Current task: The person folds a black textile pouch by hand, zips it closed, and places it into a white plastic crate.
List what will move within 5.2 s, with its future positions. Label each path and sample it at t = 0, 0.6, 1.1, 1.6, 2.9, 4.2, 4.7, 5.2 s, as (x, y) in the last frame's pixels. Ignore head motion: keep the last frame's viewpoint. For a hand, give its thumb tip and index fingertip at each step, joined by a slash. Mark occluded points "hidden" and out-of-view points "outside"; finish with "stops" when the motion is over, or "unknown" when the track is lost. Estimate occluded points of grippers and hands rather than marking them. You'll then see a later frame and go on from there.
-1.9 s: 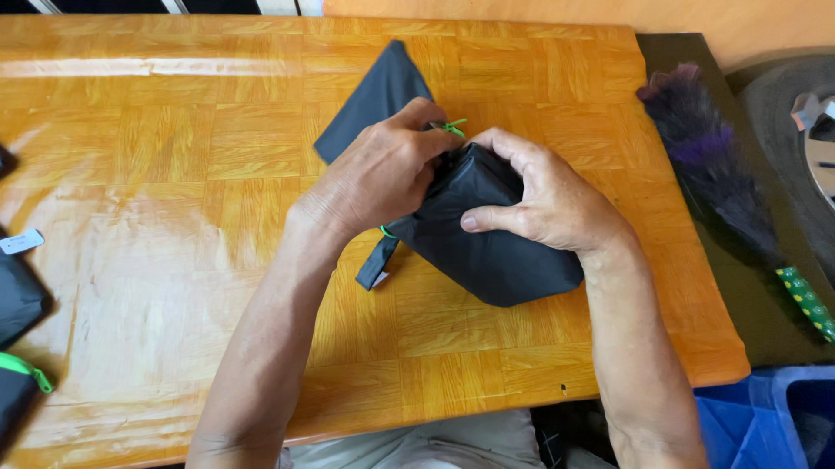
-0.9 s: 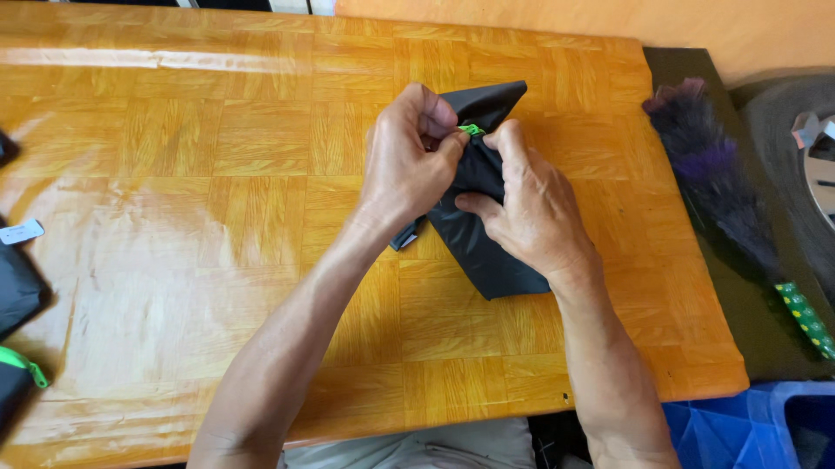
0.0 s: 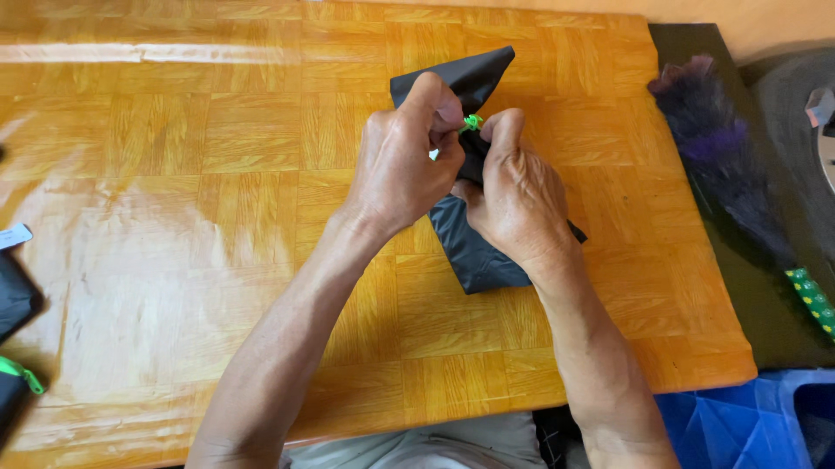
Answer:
black textile pouch with green zipper: (467, 167) (463, 166) (463, 166) (471, 165) (448, 122) (450, 98) (448, 110) (448, 117)
left hand: (439, 142)/(446, 123) (437, 138)/(436, 115) (456, 143)/(464, 158) (504, 153)/(477, 124) (430, 151)/(410, 118) (425, 183)/(423, 138) (432, 188)/(423, 111) (436, 176)/(422, 126)
right hand: (457, 185)/(490, 137) (451, 182)/(479, 117) (466, 178)/(480, 122) (487, 167)/(510, 122) (483, 152)/(517, 111) (457, 190)/(470, 141) (465, 182)/(491, 103) (454, 168)/(474, 121)

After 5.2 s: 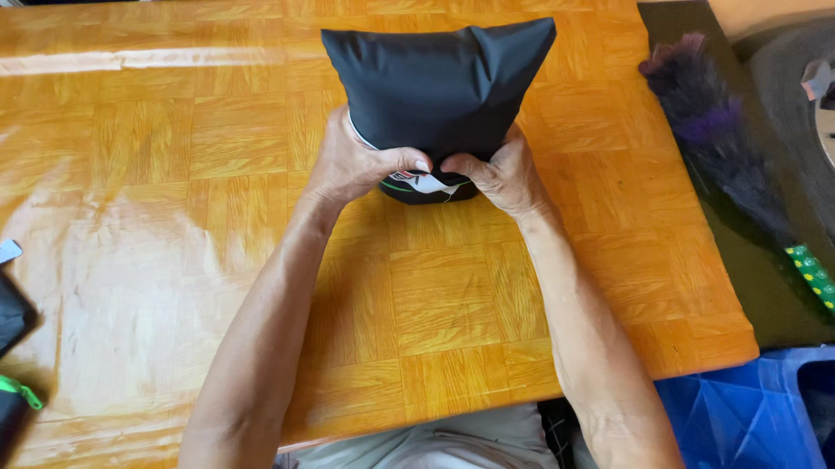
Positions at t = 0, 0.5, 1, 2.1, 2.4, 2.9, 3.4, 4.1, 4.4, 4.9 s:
black textile pouch with green zipper: (433, 111) (436, 119) (433, 128) (427, 133) (412, 140) (416, 129) (409, 126) (408, 139) (426, 165) (438, 187)
left hand: (425, 172)/(407, 121) (407, 160)/(355, 22) (437, 162)/(402, 104) (433, 156)/(405, 107) (375, 94)/(334, 87) (412, 186)/(373, 152) (387, 179)/(357, 163) (363, 199)/(353, 191) (389, 236)/(379, 218) (420, 263)/(385, 213)
right hand: (442, 162)/(460, 114) (488, 163)/(497, 66) (443, 156)/(465, 114) (432, 143)/(460, 113) (470, 102)/(492, 117) (453, 188)/(479, 139) (443, 172)/(467, 153) (466, 193)/(478, 195) (458, 187)/(494, 166) (404, 186)/(412, 136)

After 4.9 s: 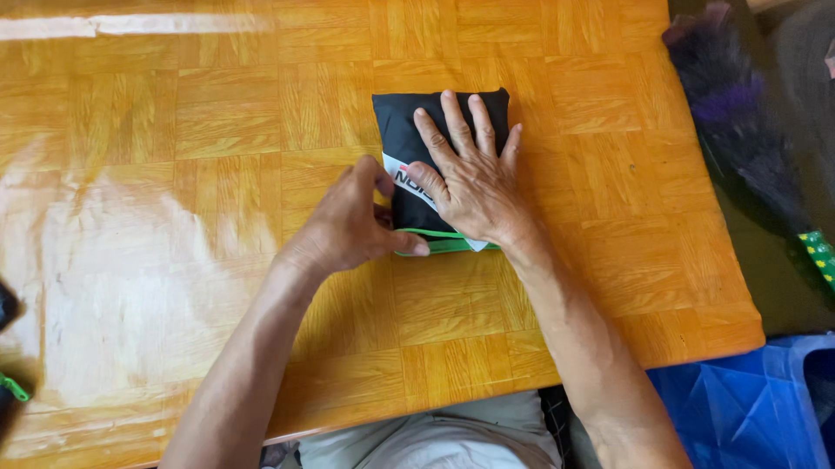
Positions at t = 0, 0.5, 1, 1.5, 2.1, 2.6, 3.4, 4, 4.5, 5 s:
black textile pouch with green zipper: (444, 169) (431, 178) (429, 188) (423, 191) (417, 194) (419, 195) (438, 197) (423, 174) stops
left hand: (424, 250)/(387, 196) (394, 161)/(408, 166) (468, 246)/(444, 158) (460, 256)/(438, 164) (447, 246)/(388, 129) (444, 245)/(389, 131) (405, 146)/(386, 156) (399, 149)/(353, 73) (420, 183)/(416, 135) (412, 253)/(404, 144)
right hand: (408, 169)/(416, 113) (513, 103)/(421, 113) (548, 106)/(535, 58) (409, 174)/(420, 116) (393, 194)/(422, 126) (386, 187)/(421, 123) (468, 105)/(438, 122) (546, 83)/(514, 74) (427, 175)/(426, 128) (429, 271)/(409, 163)

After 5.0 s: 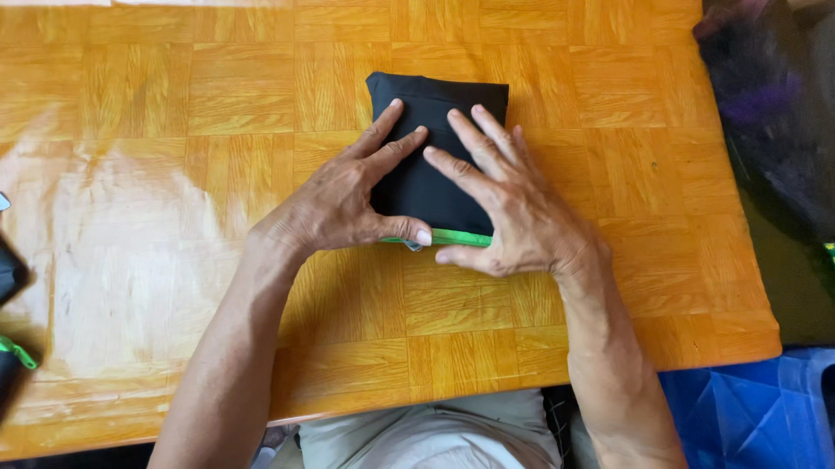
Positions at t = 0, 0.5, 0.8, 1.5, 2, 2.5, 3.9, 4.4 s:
black textile pouch with green zipper: (437, 162) (436, 159) (437, 158) (440, 159) (441, 158) (457, 155) stops
left hand: (424, 242)/(421, 129) (411, 253)/(420, 129) (410, 238)/(420, 128) (406, 235)/(421, 132) (403, 233)/(412, 123) (397, 224)/(411, 122) (397, 223)/(401, 120) (400, 223)/(399, 121)
right hand: (440, 262)/(425, 149) (441, 241)/(413, 153) (422, 237)/(415, 153) (439, 273)/(423, 250) (439, 269)/(413, 232) (422, 266)/(415, 233) (419, 266)/(419, 235) (418, 266)/(423, 233)

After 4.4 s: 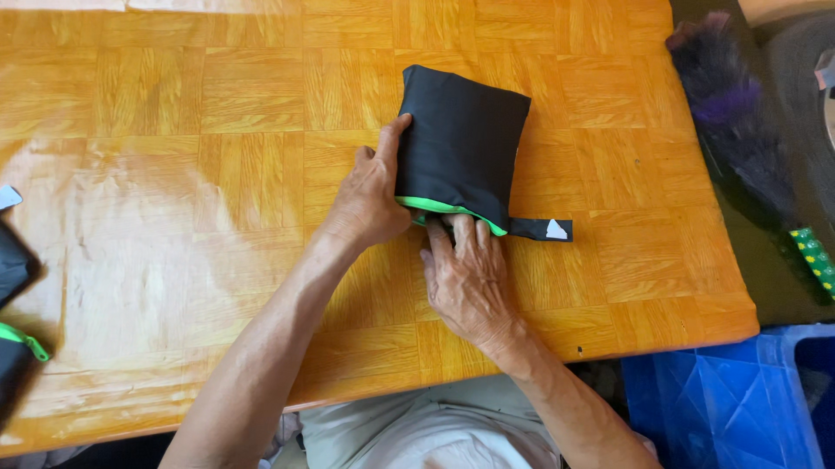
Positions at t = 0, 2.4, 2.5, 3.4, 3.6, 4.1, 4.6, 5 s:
black textile pouch with green zipper: (461, 151) (462, 160) (461, 160) (452, 161) (445, 160) (444, 162) (458, 154) (446, 160)
left hand: (408, 213)/(407, 117) (413, 230)/(404, 144) (414, 229)/(405, 143) (492, 235)/(463, 103) (480, 180)/(441, 100) (467, 180)/(418, 100) (418, 122)/(421, 90) (454, 202)/(462, 119)

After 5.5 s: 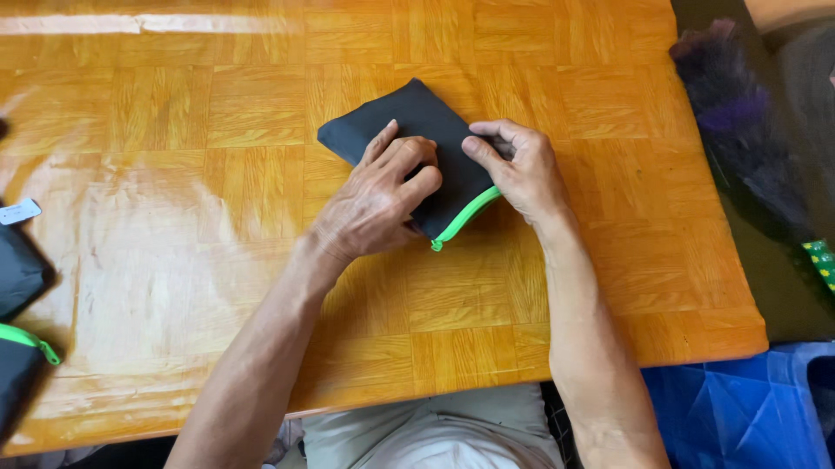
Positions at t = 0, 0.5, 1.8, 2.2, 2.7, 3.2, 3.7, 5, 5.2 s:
left hand: (424, 223)/(431, 188) (403, 209)/(372, 190) (421, 228)/(403, 223) (424, 231)/(403, 222) (418, 241)/(392, 216) (417, 251)/(381, 205) (459, 216)/(482, 184) (417, 251)/(478, 185) (416, 252)/(478, 187)
right hand: (466, 139)/(470, 130) (461, 138)/(474, 121) (424, 248)/(433, 259) (436, 240)/(444, 252) (447, 237)/(452, 247) (443, 249)/(443, 252) (448, 251)/(450, 255) (486, 227)/(490, 234) (489, 225)/(493, 231)

